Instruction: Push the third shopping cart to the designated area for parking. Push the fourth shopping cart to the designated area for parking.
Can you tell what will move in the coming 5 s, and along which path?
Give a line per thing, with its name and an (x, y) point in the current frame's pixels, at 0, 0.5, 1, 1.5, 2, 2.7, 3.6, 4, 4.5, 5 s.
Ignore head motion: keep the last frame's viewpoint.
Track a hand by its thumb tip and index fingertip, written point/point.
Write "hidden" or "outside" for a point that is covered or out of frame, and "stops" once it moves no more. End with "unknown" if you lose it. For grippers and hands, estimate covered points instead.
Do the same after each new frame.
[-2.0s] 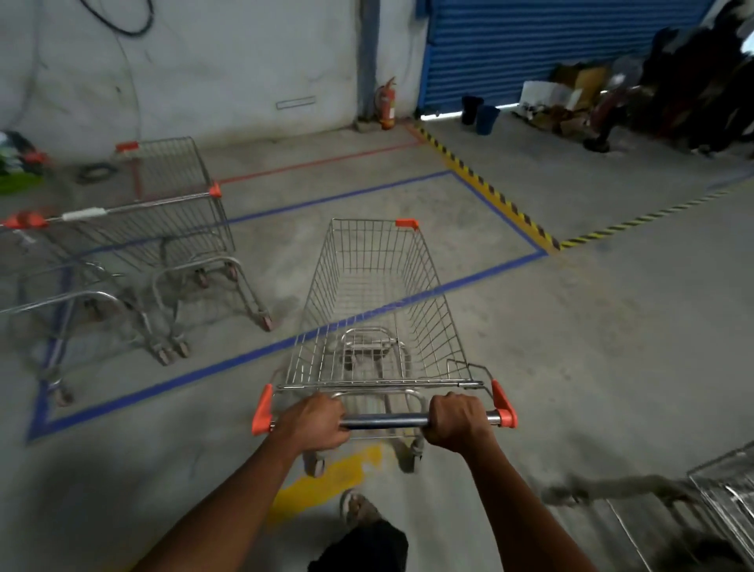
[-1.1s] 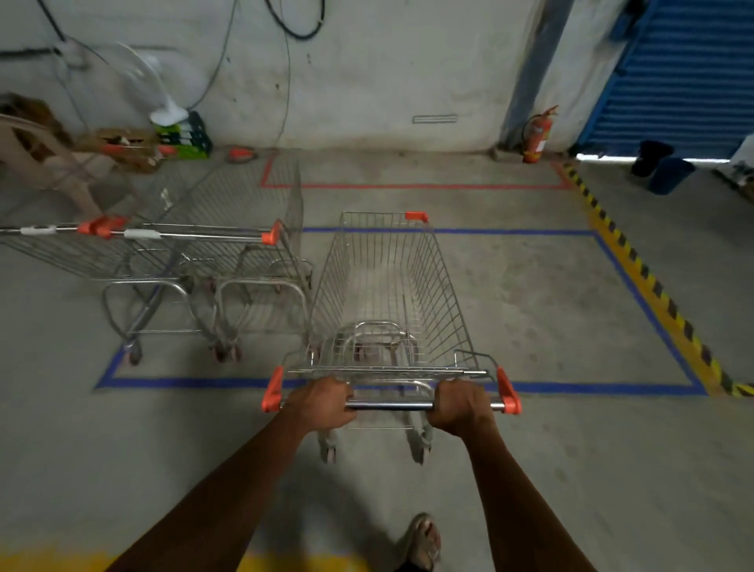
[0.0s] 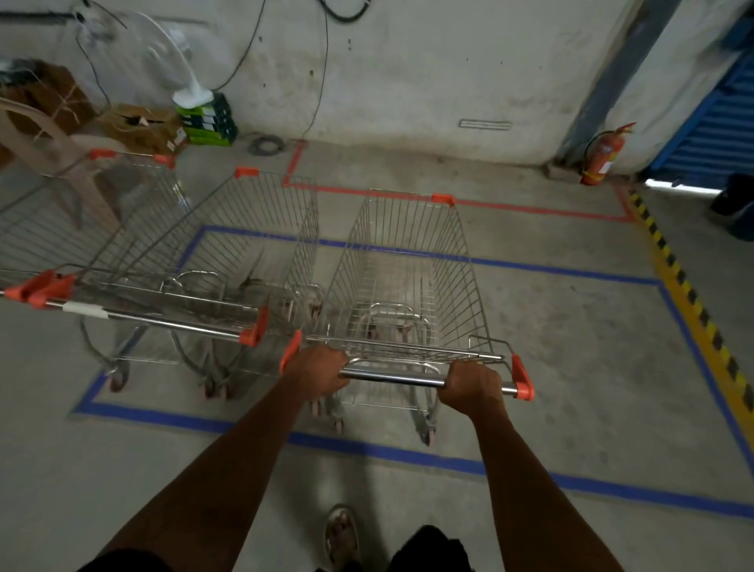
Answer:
wire shopping cart with one orange front corner: (403, 292) (397, 287) (394, 285) (389, 283) (392, 280) (393, 333) stops
left hand: (347, 377)/(339, 372) (337, 356)/(331, 347) (321, 350)/(317, 345) (320, 354)/(317, 347) (341, 358)/(339, 343) outside unknown
right hand: (445, 382)/(456, 381) (426, 363)/(441, 366) (411, 358)/(425, 359) (412, 361)/(424, 363) (421, 370)/(431, 360) outside unknown

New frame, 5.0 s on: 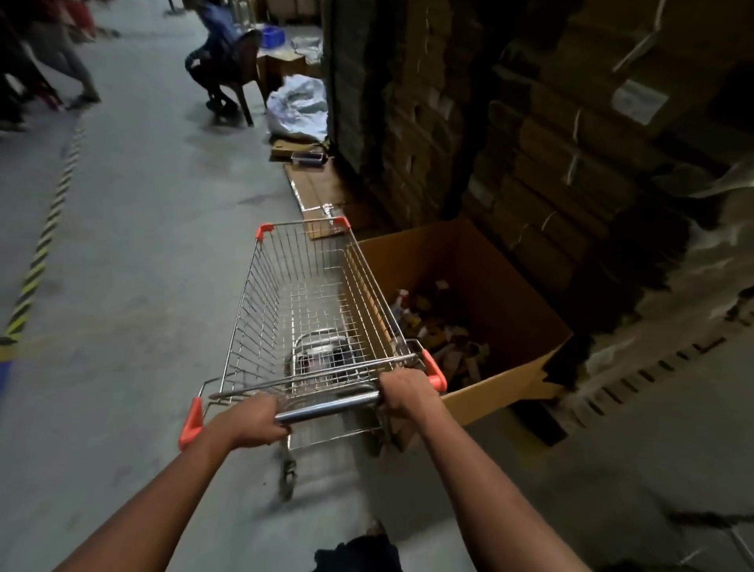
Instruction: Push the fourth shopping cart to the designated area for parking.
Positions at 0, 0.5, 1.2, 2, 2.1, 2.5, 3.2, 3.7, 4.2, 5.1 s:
wire shopping cart with orange corners and chrome handle: (312, 324) (321, 325) (343, 434) (337, 528) (327, 526) (258, 528) outside outside outside outside
left hand: (284, 431)/(271, 431) (291, 448)/(280, 451) (429, 568)/outside outside outside outside outside outside outside outside
right hand: (382, 398)/(386, 388) (385, 410)/(397, 397) (460, 455)/(456, 433) (439, 461)/(424, 431) (430, 457)/(414, 427) (360, 449)/(350, 426) (163, 466)/(166, 443) outside/(0, 470) outside outside

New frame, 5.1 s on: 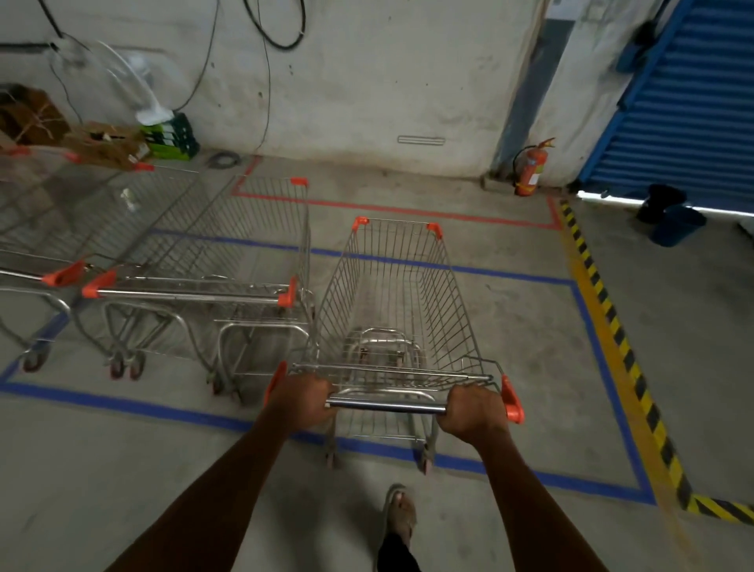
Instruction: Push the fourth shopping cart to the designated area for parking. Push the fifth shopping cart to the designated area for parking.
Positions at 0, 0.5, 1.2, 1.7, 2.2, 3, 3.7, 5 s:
wire shopping cart with orange corners and chrome handle: (392, 318) (402, 262) (395, 251) (390, 253) (397, 267) hidden hidden hidden
left hand: (338, 406)/(328, 394) (342, 323)/(335, 320) (342, 312)/(334, 312) (340, 311)/(345, 294) (260, 339)/(260, 324) outside unknown
right hand: (439, 408)/(454, 408) (433, 328)/(444, 330) (426, 314)/(440, 315) (430, 323)/(441, 318) (341, 323)/(352, 304) outside unknown

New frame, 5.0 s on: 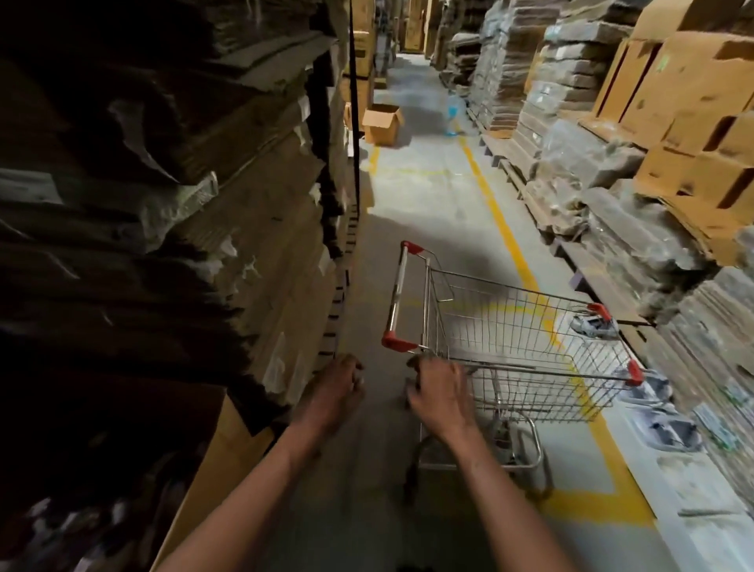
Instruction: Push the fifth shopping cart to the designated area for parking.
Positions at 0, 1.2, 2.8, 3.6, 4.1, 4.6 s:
wire shopping cart with white-labelled handle: (507, 351) (490, 363) (530, 376) (598, 408) (634, 445) (672, 517)
left hand: (362, 380)/(362, 371) (394, 285)/(403, 289) (446, 268)/(450, 265) (525, 275)/(527, 275) (553, 286)/(560, 285) (600, 316)/(613, 318)
right hand: (406, 383)/(410, 365) (387, 295)/(397, 297) (446, 271)/(449, 288) (522, 282)/(520, 295) (549, 293)/(544, 306) (599, 300)/(587, 314)

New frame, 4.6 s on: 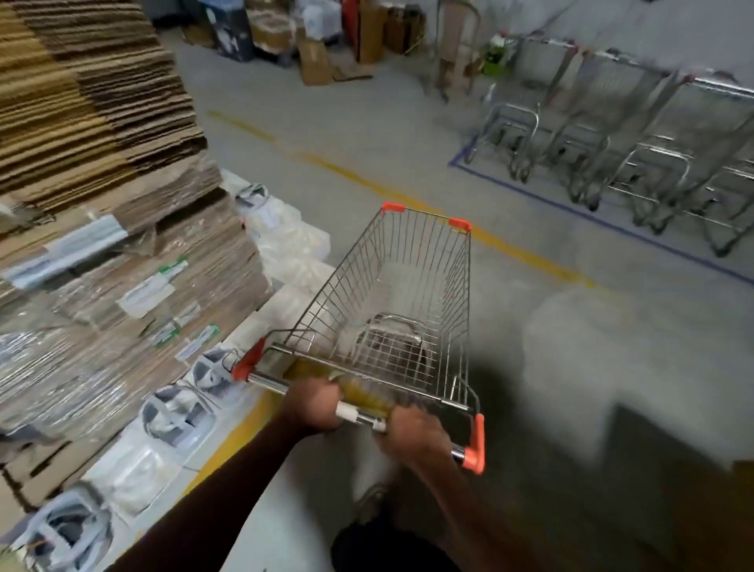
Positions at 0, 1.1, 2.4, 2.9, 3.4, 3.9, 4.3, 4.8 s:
wire shopping cart with white-labelled handle: (395, 313) (426, 232) (546, 177) (590, 154) (641, 148) (707, 145) (753, 140) outside
left hand: (337, 426)/(320, 413) (356, 286)/(356, 280) (481, 200)/(480, 199) (524, 174)/(525, 176) (570, 159)/(572, 160) (633, 151)/(634, 152) (676, 146)/(676, 147) (724, 147)/(724, 149)
right hand: (375, 422)/(394, 425) (399, 309)/(412, 316) (514, 216)/(519, 227) (554, 188)/(556, 193) (585, 163)/(593, 181) (656, 162)/(657, 177) (702, 157)/(699, 168) (749, 159)/(748, 168)

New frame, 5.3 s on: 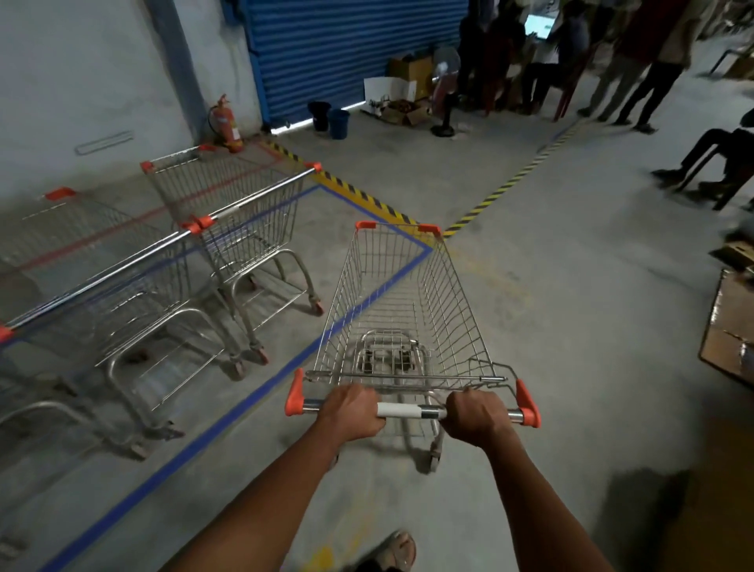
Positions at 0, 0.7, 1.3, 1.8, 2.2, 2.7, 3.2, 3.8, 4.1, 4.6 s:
wire shopping cart with white-labelled handle: (398, 321) (415, 231) (408, 188) (416, 168) (412, 156) (386, 147) (361, 133) (347, 126) (339, 126) (339, 126)
left hand: (381, 419)/(373, 409) (408, 304)/(402, 305) (418, 248)/(412, 250) (436, 218)/(429, 221) (433, 203)/(424, 207) (403, 192)/(395, 195) (377, 175)/(370, 177) (356, 167)/(350, 169) stops
right hand: (446, 413)/(461, 415) (468, 290)/(477, 288) (459, 228)/(465, 226) (463, 196)/(463, 196) (458, 181)/(457, 182) (430, 171)/(431, 173) (408, 165)/(412, 159) (383, 151)/(387, 152) stops

